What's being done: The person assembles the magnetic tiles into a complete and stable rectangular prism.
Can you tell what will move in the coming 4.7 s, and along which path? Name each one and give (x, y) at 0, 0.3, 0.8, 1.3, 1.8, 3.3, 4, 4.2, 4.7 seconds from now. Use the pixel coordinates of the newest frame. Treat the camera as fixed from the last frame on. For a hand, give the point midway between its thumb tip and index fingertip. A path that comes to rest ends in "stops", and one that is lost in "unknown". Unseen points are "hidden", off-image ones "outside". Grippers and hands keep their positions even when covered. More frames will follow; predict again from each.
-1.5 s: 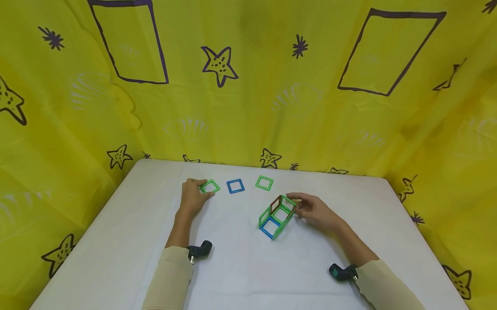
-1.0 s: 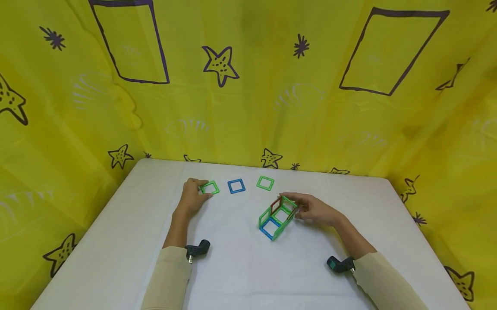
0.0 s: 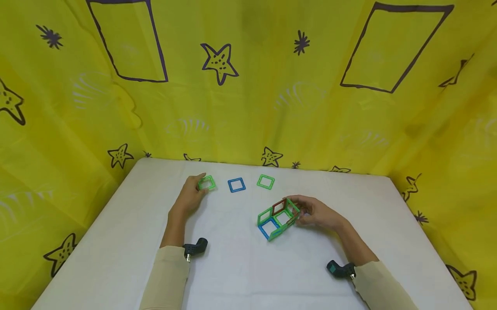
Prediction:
magnetic tile box structure: (278, 220) (278, 219) (278, 219) (279, 219) (278, 217) (277, 213) (277, 209) stops
green square magnetic tile: (207, 183) (209, 185) (209, 188) (210, 190) (210, 188) (214, 190) (220, 188) (224, 188) (233, 189)
left hand: (209, 182) (212, 183) (213, 186) (215, 190) (214, 189) (218, 191) (225, 190) (229, 190) (238, 192)

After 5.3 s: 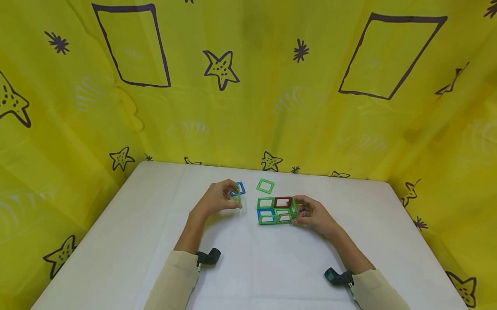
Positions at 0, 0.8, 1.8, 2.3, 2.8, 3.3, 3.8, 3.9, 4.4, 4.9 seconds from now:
green square magnetic tile: (239, 197) (246, 203) (254, 205) (257, 208) stops
left hand: (243, 199) (250, 207) (258, 209) (260, 210) (258, 208) (249, 198) (241, 190) (240, 190) stops

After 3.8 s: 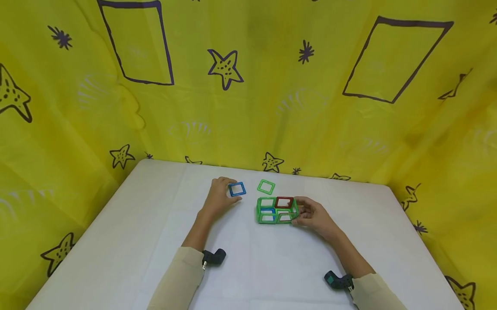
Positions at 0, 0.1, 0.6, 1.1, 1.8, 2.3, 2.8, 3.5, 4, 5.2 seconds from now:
blue square magnetic tile: (237, 189) (237, 189) (237, 189) (237, 188) (238, 189) (243, 188) (247, 189) (257, 190) (259, 191) (266, 202)
left hand: (242, 191) (241, 190) (239, 190) (238, 189) (239, 190) (243, 190) (248, 190) (258, 192) (260, 193) (268, 202)

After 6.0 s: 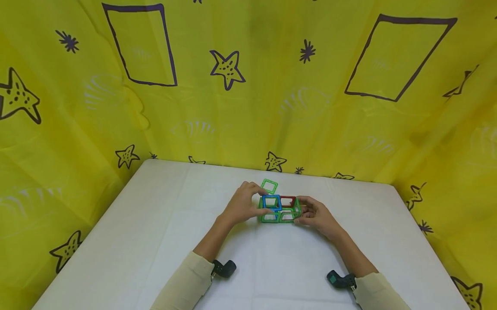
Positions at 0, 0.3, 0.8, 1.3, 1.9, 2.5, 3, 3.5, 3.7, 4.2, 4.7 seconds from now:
left hand: (273, 204) (273, 205) (272, 205) (273, 204) (262, 187) (262, 189) (263, 187) (266, 186) (267, 186) stops

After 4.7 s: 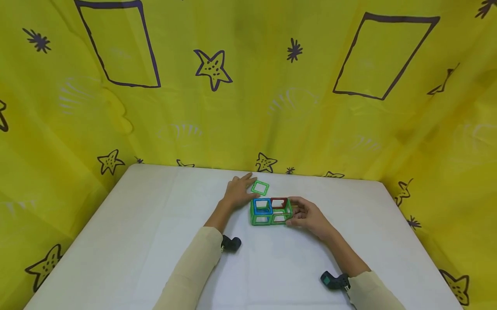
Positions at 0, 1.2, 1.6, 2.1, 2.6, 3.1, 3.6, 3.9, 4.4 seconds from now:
green square magnetic tile: (260, 188) (259, 189) (257, 188) (256, 185) (257, 184) (260, 182) (268, 186) (270, 190) (278, 196)
left hand: (262, 186) (260, 187) (258, 186) (256, 185) (257, 184) (261, 183) (269, 187) (271, 191) (278, 196)

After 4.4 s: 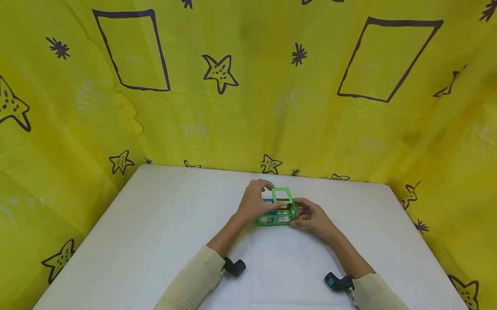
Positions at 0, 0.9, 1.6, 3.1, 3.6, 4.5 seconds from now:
green square magnetic tile: (282, 196) (286, 204) stops
left hand: (283, 197) (287, 204) (286, 206) (287, 207) (286, 207) (265, 213)

